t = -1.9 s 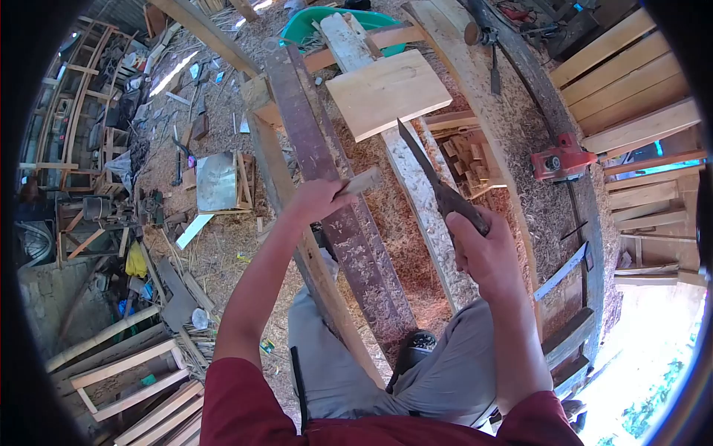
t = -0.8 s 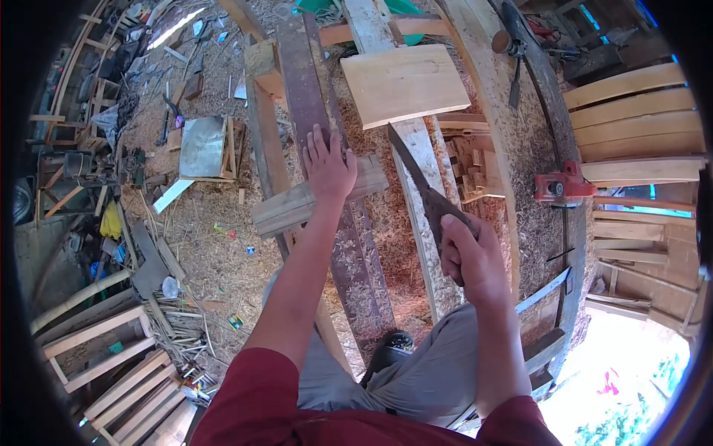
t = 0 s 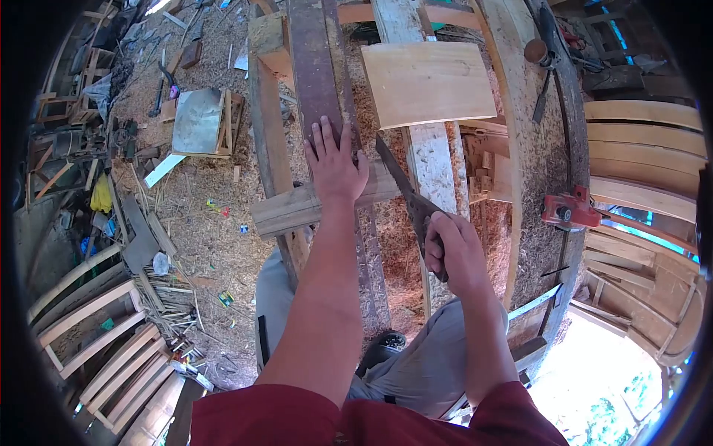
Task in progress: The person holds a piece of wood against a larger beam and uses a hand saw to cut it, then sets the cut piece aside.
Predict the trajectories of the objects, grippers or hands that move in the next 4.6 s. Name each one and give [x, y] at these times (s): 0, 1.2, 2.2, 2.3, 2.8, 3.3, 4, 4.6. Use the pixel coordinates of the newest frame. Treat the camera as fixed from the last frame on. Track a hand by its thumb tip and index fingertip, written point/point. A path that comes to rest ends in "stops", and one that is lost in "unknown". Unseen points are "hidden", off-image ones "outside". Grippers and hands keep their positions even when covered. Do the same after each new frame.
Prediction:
hand saw with dark handle: [413, 202] [401, 178] [402, 185] [399, 178] [401, 184] [398, 174] [403, 183] [403, 168]
right hand: [434, 213]/[430, 237] [413, 198]/[406, 206] [414, 207]/[414, 193] [412, 198]/[412, 184] [414, 207]/[414, 193] [407, 198]/[410, 186] [410, 210]/[415, 194] [410, 189]/[415, 178]

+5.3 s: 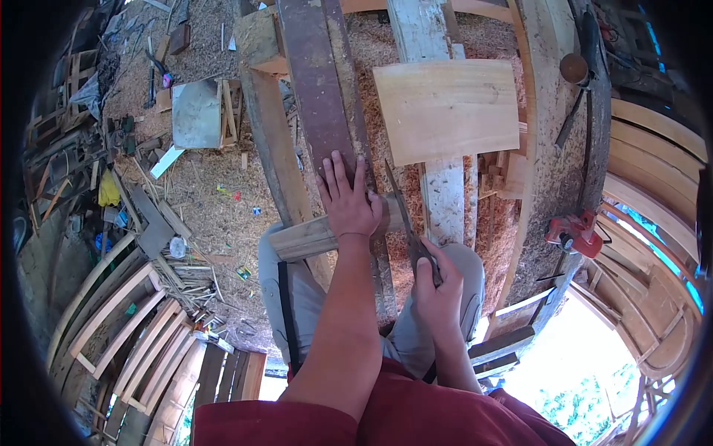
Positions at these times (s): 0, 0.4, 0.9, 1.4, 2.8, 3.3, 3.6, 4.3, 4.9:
hand saw with dark handle: [411, 234] [409, 234] [416, 247] [415, 249] [412, 247] [415, 256] [417, 259] [421, 253] [417, 250]
right hand: [419, 262]/[421, 245] [420, 260]/[421, 241] [429, 281]/[432, 257] [426, 281]/[429, 258] [419, 280]/[425, 257] [419, 290]/[425, 268] [421, 290]/[429, 267] [424, 282]/[429, 261] [421, 284]/[428, 261]

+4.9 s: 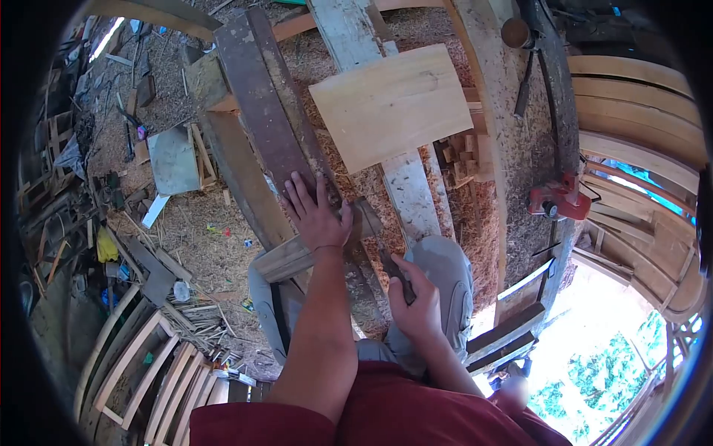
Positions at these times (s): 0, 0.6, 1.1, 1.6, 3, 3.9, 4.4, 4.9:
right hand: [393, 282]/[396, 259] [391, 271]/[394, 249] [391, 275]/[394, 253] [391, 278]/[395, 255] [393, 280]/[395, 259] [392, 278]/[395, 256] [398, 287]/[401, 266] [391, 262]/[393, 240]

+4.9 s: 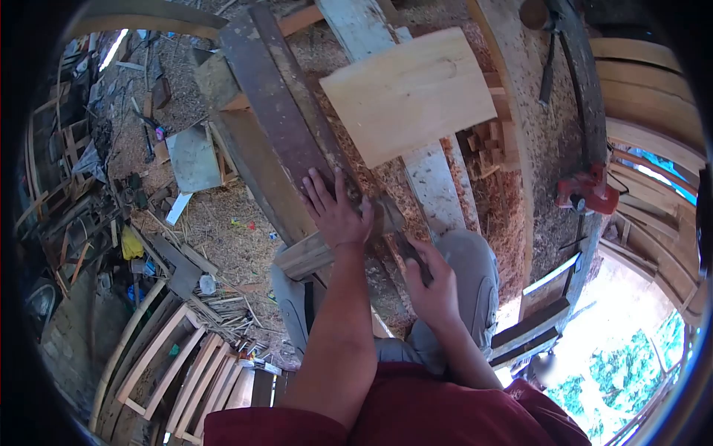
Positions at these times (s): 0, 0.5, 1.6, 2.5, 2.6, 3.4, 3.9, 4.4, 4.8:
hand saw with dark handle: [399, 235] [401, 249] [394, 230] [392, 231] [390, 233] [402, 257] [395, 239] [407, 261] [397, 239]
right hand: [411, 261]/[414, 238] [410, 276]/[415, 252] [411, 261]/[410, 241] [404, 256]/[404, 235] [404, 260]/[405, 238] [414, 284]/[416, 263] [403, 271]/[408, 250] [417, 290]/[422, 270] [403, 272]/[410, 250]

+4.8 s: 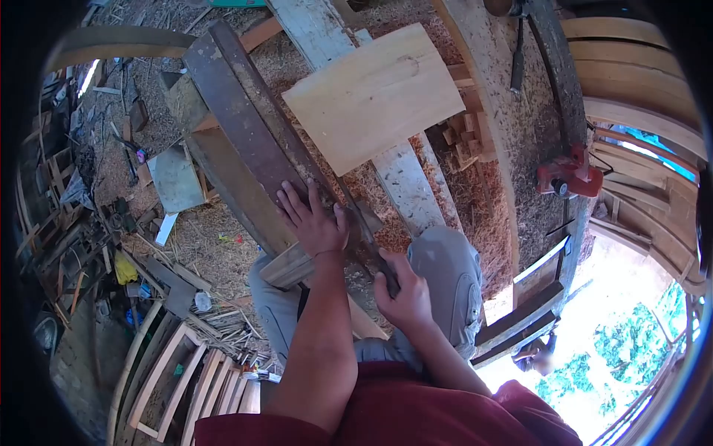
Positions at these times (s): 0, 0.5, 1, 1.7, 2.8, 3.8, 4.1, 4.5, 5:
hand saw with dark handle: [372, 244] [381, 256] [369, 240] [366, 234] [386, 261] [394, 271] [398, 277] [385, 262] [392, 267]
right hand: [381, 277]/[386, 254] [389, 285]/[394, 262] [385, 276]/[389, 255] [380, 261]/[381, 241] [394, 283]/[397, 261] [404, 300]/[406, 279] [405, 299]/[406, 278] [398, 292]/[400, 269] [402, 296]/[403, 273]

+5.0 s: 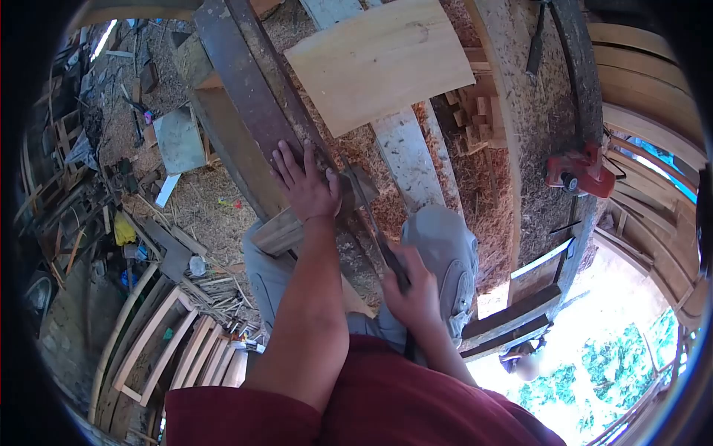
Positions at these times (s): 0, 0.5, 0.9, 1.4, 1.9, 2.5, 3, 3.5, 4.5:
hand saw with dark handle: [380, 237] [368, 213] [366, 207] [381, 242] [369, 216] [363, 207] [383, 245] [368, 217] [381, 240]
right hand: [388, 270]/[392, 246] [378, 241]/[381, 216] [377, 236]/[381, 213] [386, 266]/[390, 242] [376, 247]/[381, 223] [372, 241]/[377, 217] [389, 274]/[394, 249] [378, 251]/[382, 226] [386, 263]/[392, 239]

